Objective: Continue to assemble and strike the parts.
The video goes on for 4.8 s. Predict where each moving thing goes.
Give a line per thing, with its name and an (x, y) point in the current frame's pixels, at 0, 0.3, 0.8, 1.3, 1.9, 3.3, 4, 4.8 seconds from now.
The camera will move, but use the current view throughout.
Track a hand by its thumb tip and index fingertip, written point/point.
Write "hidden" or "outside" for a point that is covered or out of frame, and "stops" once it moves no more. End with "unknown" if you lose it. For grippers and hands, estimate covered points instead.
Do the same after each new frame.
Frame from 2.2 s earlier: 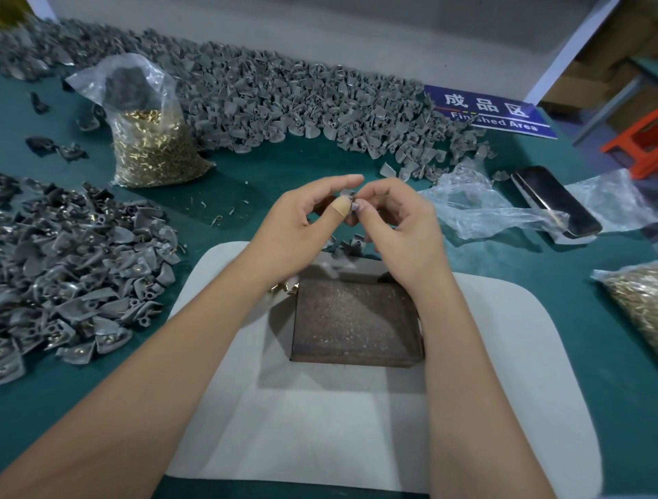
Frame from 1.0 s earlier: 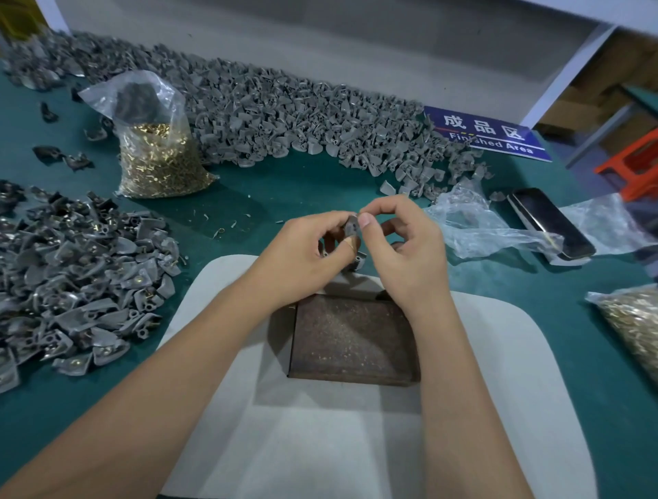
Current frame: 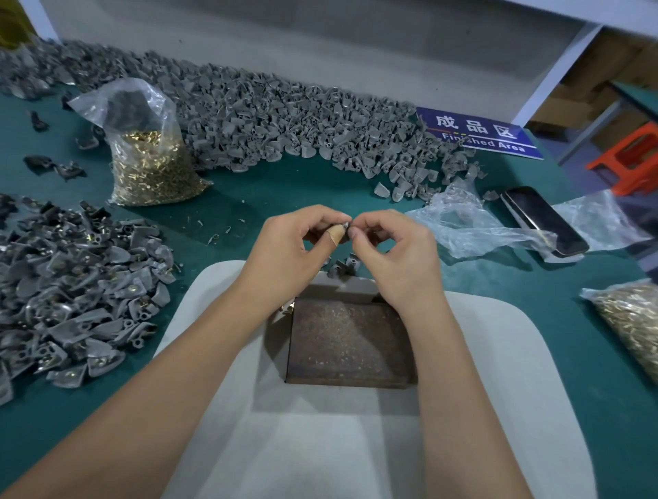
wooden-handled hammer: hidden hidden hidden (418, 297) (418, 297) (418, 297) (418, 297) (442, 354)
small gray plastic part: (347, 227) (343, 234) (348, 234) (347, 255) (323, 327) (319, 331) (320, 333) (325, 334)
left hand: (337, 230)/(349, 221) (336, 233)/(346, 226) (341, 236)/(350, 229) (340, 257)/(339, 245) (313, 327)/(316, 325) (310, 327)/(316, 324) (314, 327)/(315, 325) (315, 323)/(312, 324)
right hand: (355, 233)/(349, 230) (353, 237)/(346, 239) (356, 233)/(347, 241) (360, 257)/(353, 252) (334, 324)/(326, 327) (330, 329)/(328, 337) (330, 333)/(321, 332) (435, 369)/(452, 355)

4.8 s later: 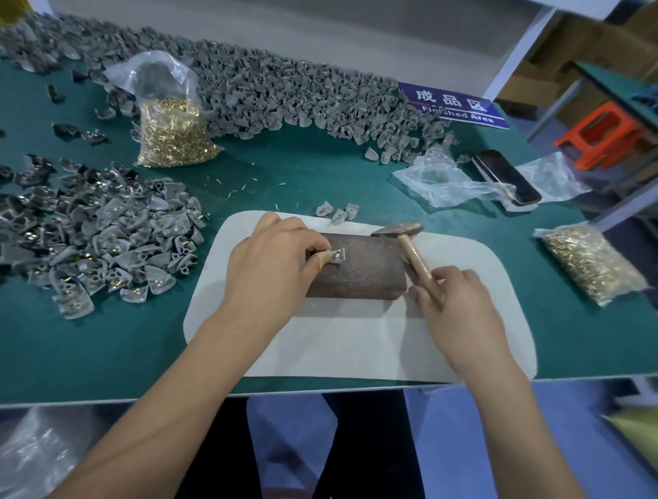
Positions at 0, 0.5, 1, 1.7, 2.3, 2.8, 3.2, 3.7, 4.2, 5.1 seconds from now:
wooden-handled hammer: (426, 276) (438, 262) (405, 262) (395, 250) (386, 247) (382, 245) (390, 238) (390, 241) (391, 237) (380, 250)
right hand: (421, 287)/(433, 278) (446, 263)/(428, 273) (406, 269)/(395, 243) (393, 241)/(378, 241) (390, 249)/(374, 241) (388, 252)/(375, 227) (393, 246)/(385, 214) (394, 250)/(386, 218) (393, 248)/(384, 216) (385, 257)/(373, 230)

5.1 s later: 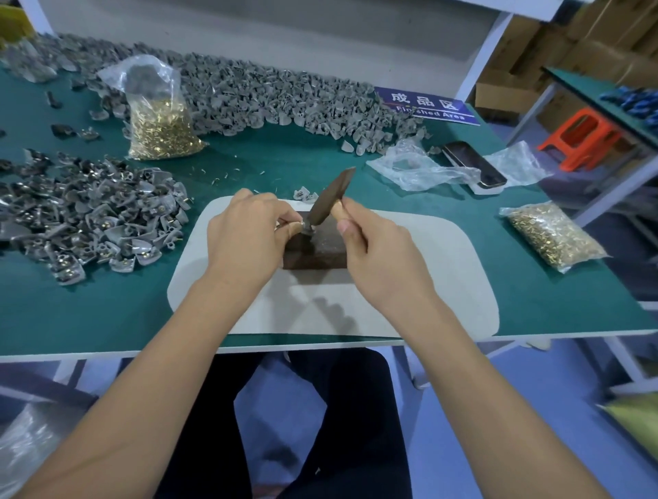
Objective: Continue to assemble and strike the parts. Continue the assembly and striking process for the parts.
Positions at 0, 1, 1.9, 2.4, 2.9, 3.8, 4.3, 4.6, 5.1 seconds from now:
wooden-handled hammer: (341, 213) (423, 283) stops
small gray plastic part: (306, 228) (264, 219) hidden hidden hidden hidden hidden hidden hidden
small gray plastic part: (301, 193) (301, 193) (301, 193) (301, 193) (301, 193) (305, 194) (307, 195) (293, 182) (296, 165)
left hand: (297, 217)/(298, 218) (256, 225)/(258, 219) (147, 218)/(151, 210) (249, 217)/(251, 214) (257, 213)/(251, 217) (312, 160)/(309, 182) (305, 194)/(310, 179) (289, 183)/(295, 163) (296, 165)/(297, 159)
right hand: (347, 220)/(338, 199) (275, 218)/(268, 214) (223, 174)/(215, 179) (313, 186)/(308, 200) (321, 173)/(311, 187) (323, 174)/(319, 170) (333, 180)/(334, 178) (327, 178)/(328, 177) (314, 178)/(314, 176)

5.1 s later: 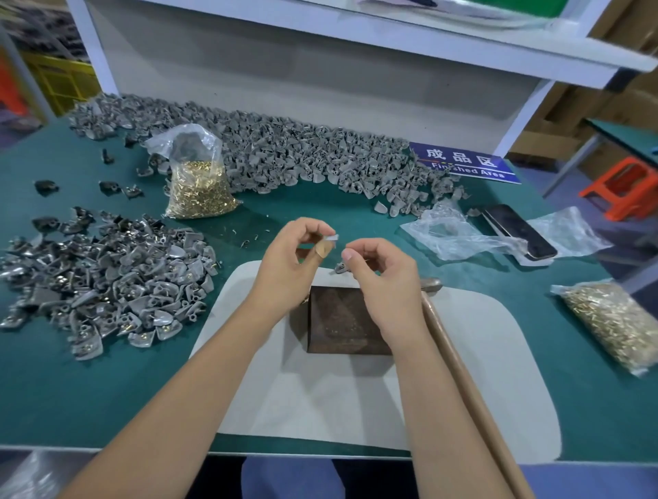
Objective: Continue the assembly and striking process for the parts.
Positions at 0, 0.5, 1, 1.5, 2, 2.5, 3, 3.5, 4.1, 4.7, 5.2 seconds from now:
wooden-handled hammer: (465, 383) (465, 383) (465, 383) (465, 383) (465, 383) (465, 383) (465, 383) (465, 383) (439, 306) (405, 330) (402, 321)
small gray plastic part: (329, 240) (339, 249) (348, 258) (348, 254) (342, 262) (338, 261) (341, 255) (351, 307) stops
left hand: (328, 238)/(330, 233) (333, 244)/(333, 244) (337, 249)/(344, 245) (338, 251)/(342, 241) (335, 255)/(341, 254) (330, 256)/(340, 255) (335, 252)/(342, 250) (341, 301)/(343, 298) (340, 300)/(340, 302) (334, 298)/(337, 298) (333, 293)/(335, 300)
right hand: (347, 252)/(347, 251) (352, 248)/(349, 248) (361, 248)/(361, 244) (360, 247)/(357, 246) (353, 261)/(346, 264) (346, 260)/(340, 263) (349, 256)/(343, 254) (414, 290)/(405, 288) (442, 296)/(429, 313) (400, 312)/(400, 317) (404, 311)/(400, 311)

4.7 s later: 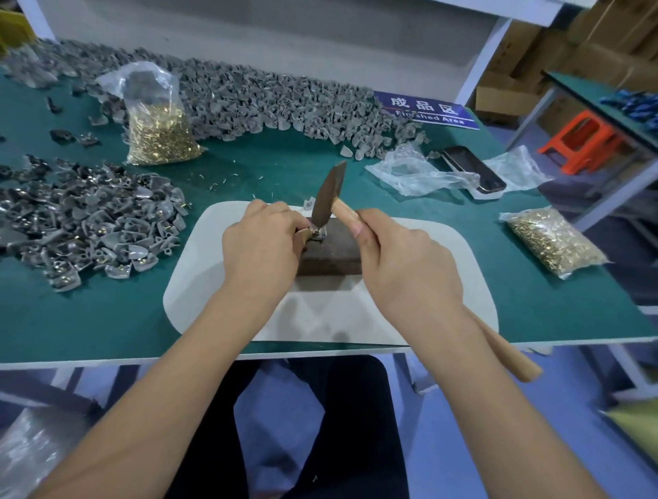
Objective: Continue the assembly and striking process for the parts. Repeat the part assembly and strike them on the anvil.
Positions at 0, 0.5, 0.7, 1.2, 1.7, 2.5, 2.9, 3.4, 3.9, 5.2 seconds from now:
wooden-handled hammer: (360, 227) (357, 219) (356, 218) (356, 217) (349, 230) (361, 225) (404, 232) (366, 224) (396, 306) (396, 306)
small gray plastic part: (318, 234) (318, 233) (318, 234) (318, 234) (318, 235) (316, 235) (320, 222) (285, 229) (172, 206) hidden
left hand: (302, 223)/(304, 224) (300, 218)/(303, 226) (301, 220)/(305, 225) (303, 218)/(305, 225) (305, 221)/(305, 225) (307, 221)/(306, 224) (307, 222)/(310, 233) (271, 224)/(271, 236) (159, 201)/(156, 218) (280, 204)/(286, 203)
right hand: (358, 220)/(361, 231) (362, 221)/(361, 226) (363, 220)/(360, 220) (365, 221)/(364, 222) (361, 227)/(360, 232) (371, 221)/(368, 232) (410, 224)/(406, 243) (377, 219)/(373, 209) (186, 210)/(171, 199) (332, 199)/(327, 198)

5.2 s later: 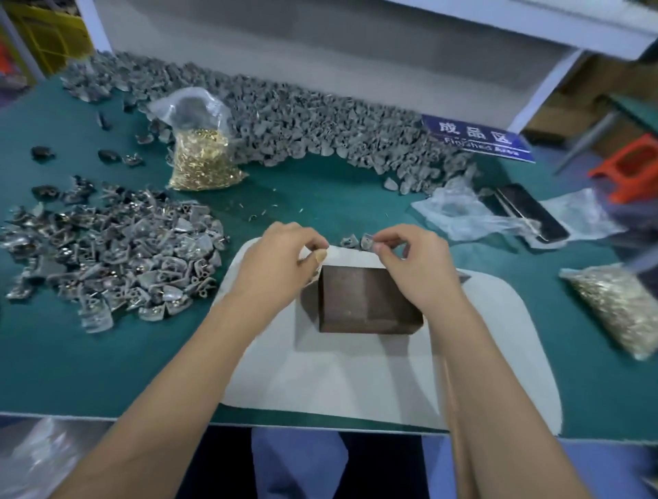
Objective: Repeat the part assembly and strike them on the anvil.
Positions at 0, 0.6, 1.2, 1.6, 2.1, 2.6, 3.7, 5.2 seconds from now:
small gray plastic part: (350, 242) (350, 242) (350, 242) (350, 242) (350, 242) (350, 240) (361, 214) (366, 207)
left hand: (320, 247)/(327, 246) (299, 269)/(306, 256) (308, 249)/(315, 243) (359, 205)/(363, 204) (360, 205)/(357, 194) (349, 238)/(344, 233) (356, 220)/(359, 211) (363, 209)/(363, 205)
right hand: (376, 244)/(371, 243) (376, 243)/(366, 251) (378, 240)/(370, 254) (370, 223)/(374, 211) (359, 219)/(360, 209) (375, 207)/(369, 210) (367, 216)/(365, 212) (372, 211)/(372, 206)

